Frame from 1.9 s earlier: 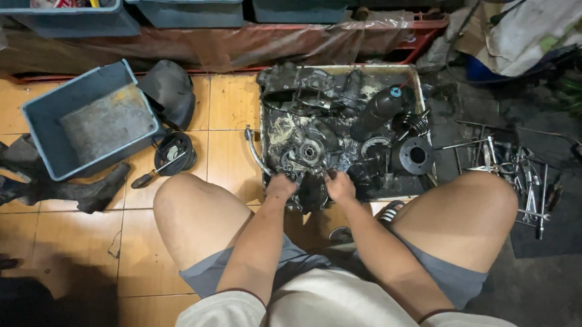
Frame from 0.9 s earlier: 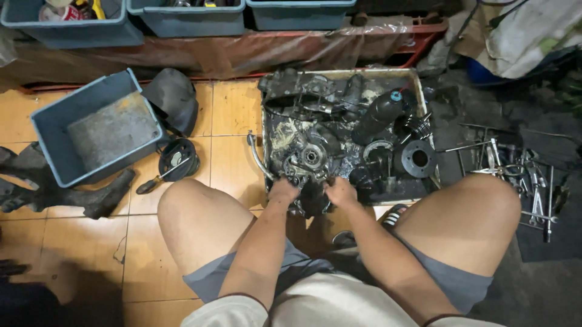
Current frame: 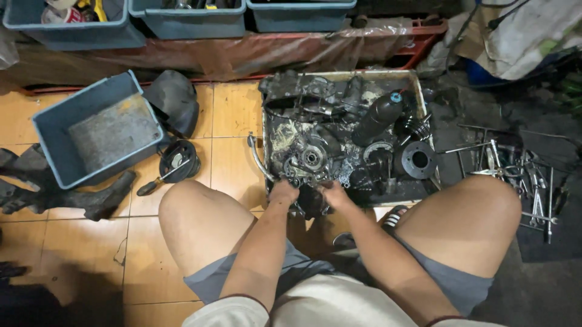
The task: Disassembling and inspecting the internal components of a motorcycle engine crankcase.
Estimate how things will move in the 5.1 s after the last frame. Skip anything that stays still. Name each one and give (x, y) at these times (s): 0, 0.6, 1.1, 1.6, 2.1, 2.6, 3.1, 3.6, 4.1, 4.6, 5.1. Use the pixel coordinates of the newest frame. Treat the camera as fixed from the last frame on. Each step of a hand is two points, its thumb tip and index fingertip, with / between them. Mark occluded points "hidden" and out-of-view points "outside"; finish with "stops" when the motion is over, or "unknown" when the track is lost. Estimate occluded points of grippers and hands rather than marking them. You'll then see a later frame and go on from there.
small red-handled brush: (320, 185) (327, 181) (331, 178) (331, 179) (328, 179) (328, 179) (333, 175) (334, 174) (339, 174) (344, 175) (344, 178)
right hand: (319, 189)/(319, 188) (325, 185)/(331, 187) (329, 178)/(333, 183) (332, 180)/(336, 180) (327, 180)/(329, 181) (327, 180)/(328, 180) (330, 176)/(334, 178) (331, 179)/(334, 183) (336, 177)/(337, 176) stops

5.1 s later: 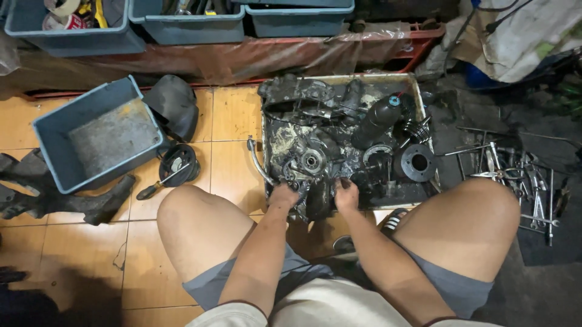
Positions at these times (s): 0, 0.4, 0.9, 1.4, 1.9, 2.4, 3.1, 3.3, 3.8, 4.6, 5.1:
small red-handled brush: (343, 182) (325, 181) (328, 179) (329, 180) (335, 182) (332, 181) (329, 184) (330, 183) (320, 187) (325, 173) (325, 195)
left hand: (291, 191)/(288, 195) (291, 191)/(287, 192) (291, 192)/(287, 193) (291, 193)/(289, 195) (291, 192)/(288, 191) (291, 192)/(288, 195) (292, 191)/(287, 190) (293, 192)/(287, 191) (294, 189)/(287, 190) (317, 198)/(312, 190) (312, 212)/(307, 210)
right hand: (336, 179)/(337, 181) (321, 181)/(323, 181) (323, 181)/(329, 181) (324, 183)/(330, 183) (332, 185)/(337, 189) (329, 185)/(336, 189) (330, 187)/(333, 189) (328, 187)/(335, 190) (319, 190)/(327, 192) (322, 166)/(329, 163) (357, 151)/(387, 146)

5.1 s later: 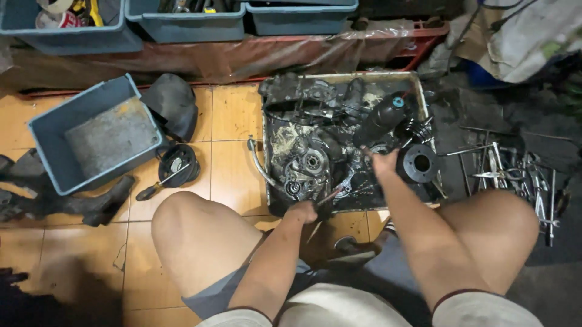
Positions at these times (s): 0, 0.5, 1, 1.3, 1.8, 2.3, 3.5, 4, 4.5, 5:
large dark plastic bottle: (380, 122) (385, 117) (409, 107) (445, 65) (351, 142) (413, 160) (410, 164) (404, 163) (404, 157) (404, 153)
small red-handled brush: (327, 198) (320, 195) (334, 193) (328, 184) (285, 169) (293, 166) (296, 167) stops
left hand: (314, 216)/(309, 213) (306, 214)/(301, 211) (319, 208)/(314, 207) (322, 205)/(316, 201) (294, 187)/(287, 187) (305, 188)/(291, 186) (303, 185)/(286, 180) (302, 188)/(293, 186) (299, 187)/(296, 192) (300, 186)/(285, 179)
right hand: (360, 154)/(390, 148) (406, 119)/(391, 122) (399, 102)/(436, 106) (445, 61)/(487, 64) (367, 160)/(359, 122) (358, 179)/(360, 162) (353, 181)/(358, 167) (351, 178)/(356, 166) (354, 171)/(358, 160) (358, 165)/(358, 157)

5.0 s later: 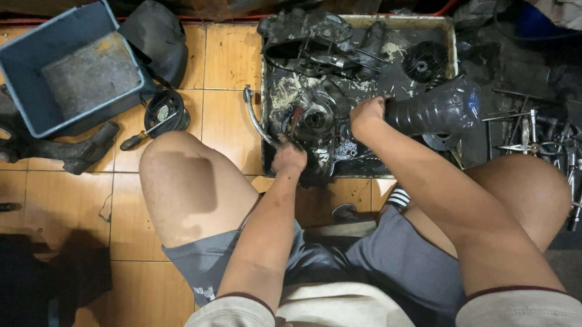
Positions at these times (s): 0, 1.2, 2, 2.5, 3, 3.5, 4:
large dark plastic bottle: (425, 110) (416, 121) (411, 128) (406, 132) (409, 126) (408, 125) (407, 134)
left hand: (295, 144)/(280, 135) (296, 147)/(289, 147) (297, 151)/(289, 148) (296, 149)/(291, 150) (300, 150)/(285, 143) (300, 151)/(287, 144) (297, 151)/(283, 139)
right hand: (366, 124)/(367, 115) (345, 139)/(357, 130) (346, 155)/(349, 143) (345, 165)/(344, 151) (351, 158)/(350, 145) (353, 153)/(353, 141) (354, 153)/(354, 140)

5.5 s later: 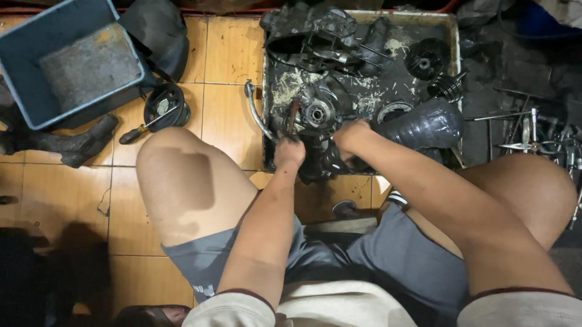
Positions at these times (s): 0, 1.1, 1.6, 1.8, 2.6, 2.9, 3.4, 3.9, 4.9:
large dark plastic bottle: (411, 129) (411, 126) (412, 126) (412, 125) (418, 113) (418, 112) (414, 115) (410, 119) (416, 112)
left hand: (298, 141)/(287, 141) (298, 145)/(289, 141) (294, 140)/(293, 149) stops

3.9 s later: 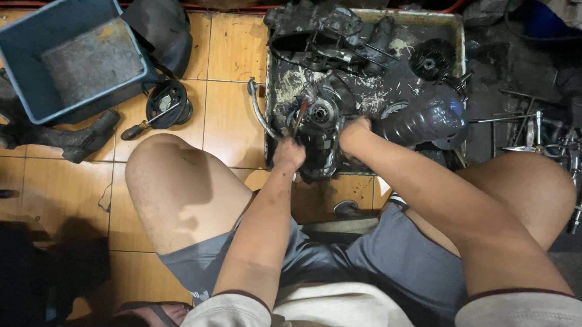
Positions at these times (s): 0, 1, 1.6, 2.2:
large dark plastic bottle: (414, 121) (420, 114) (421, 115) (437, 114)
right hand: (354, 149)/(356, 133) (358, 145)/(360, 130) (361, 141)/(362, 128) (374, 134)/(375, 115)

